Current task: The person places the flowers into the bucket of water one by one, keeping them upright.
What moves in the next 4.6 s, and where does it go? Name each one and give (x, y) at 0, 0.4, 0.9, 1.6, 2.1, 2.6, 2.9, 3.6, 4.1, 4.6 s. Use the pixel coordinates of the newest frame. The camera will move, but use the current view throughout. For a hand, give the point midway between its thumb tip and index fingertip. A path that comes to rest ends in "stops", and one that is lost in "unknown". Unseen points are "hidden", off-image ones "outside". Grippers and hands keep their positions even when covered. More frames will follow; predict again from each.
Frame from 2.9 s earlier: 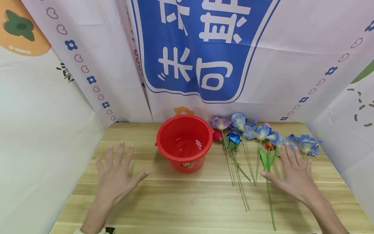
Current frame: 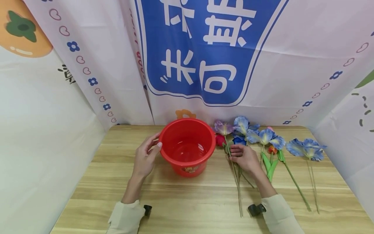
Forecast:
purple iris flower: (226, 138) (226, 138) (232, 133) (243, 120) (242, 118) (234, 111) (230, 102) (215, 83) (201, 82) (187, 99)
right hand: (224, 152) (224, 153) (228, 148) (236, 137) (235, 137) (227, 131) (223, 123) (208, 105) (196, 105) (185, 117)

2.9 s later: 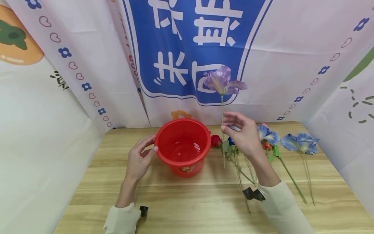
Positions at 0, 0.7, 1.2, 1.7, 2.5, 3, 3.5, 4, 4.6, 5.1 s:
purple iris flower: (222, 101) (207, 83) (192, 82) (181, 99) (173, 110) (172, 115) (173, 123) stops
right hand: (217, 121) (201, 105) (189, 105) (179, 118) (172, 126) (172, 132) (174, 129) (206, 126) (229, 135) (237, 141)

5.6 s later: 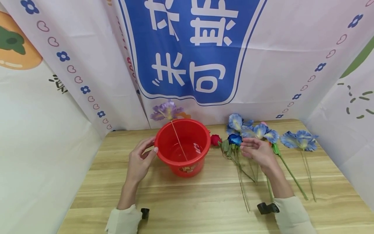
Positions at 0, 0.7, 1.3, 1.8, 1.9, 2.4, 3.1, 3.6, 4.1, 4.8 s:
dark blue rose: (235, 146) (235, 146) (235, 148) (237, 146) (238, 145) (243, 137) (245, 137) (244, 136) (244, 138) (241, 138)
right hand: (236, 143) (233, 150) (231, 153) (233, 153) (234, 152) (237, 145) stops

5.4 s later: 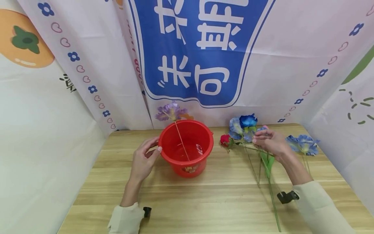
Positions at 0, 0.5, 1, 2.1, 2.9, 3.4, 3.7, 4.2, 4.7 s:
dark blue rose: (250, 130) (255, 123) (246, 122) (240, 122) (240, 116) (240, 113) (242, 107) (248, 92) (240, 88)
right hand: (247, 138) (246, 131) (240, 129) (236, 130) (233, 125) (234, 121) (236, 117) (241, 103) (234, 99)

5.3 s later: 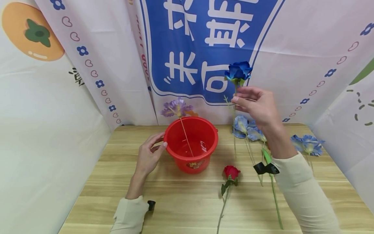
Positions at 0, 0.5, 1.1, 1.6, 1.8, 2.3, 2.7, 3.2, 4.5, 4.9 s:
dark blue rose: (237, 86) (223, 82) (213, 81) (206, 87) (203, 94) (197, 108) (193, 117) stops
right hand: (229, 95) (215, 91) (206, 89) (199, 95) (197, 102) (192, 113) (200, 116) (230, 131) (229, 185) (223, 188)

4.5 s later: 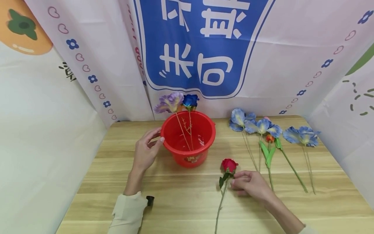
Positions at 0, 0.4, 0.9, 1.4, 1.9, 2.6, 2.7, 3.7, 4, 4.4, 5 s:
red rose: (227, 177) (225, 178) (223, 175) (228, 163) (236, 138) (238, 109) (238, 104) (215, 81) (208, 88) (205, 98) (200, 108)
right hand: (227, 179) (221, 182) (219, 179) (223, 166) (231, 143) (232, 115) (231, 110) (209, 89) (202, 94) (200, 103) (197, 110)

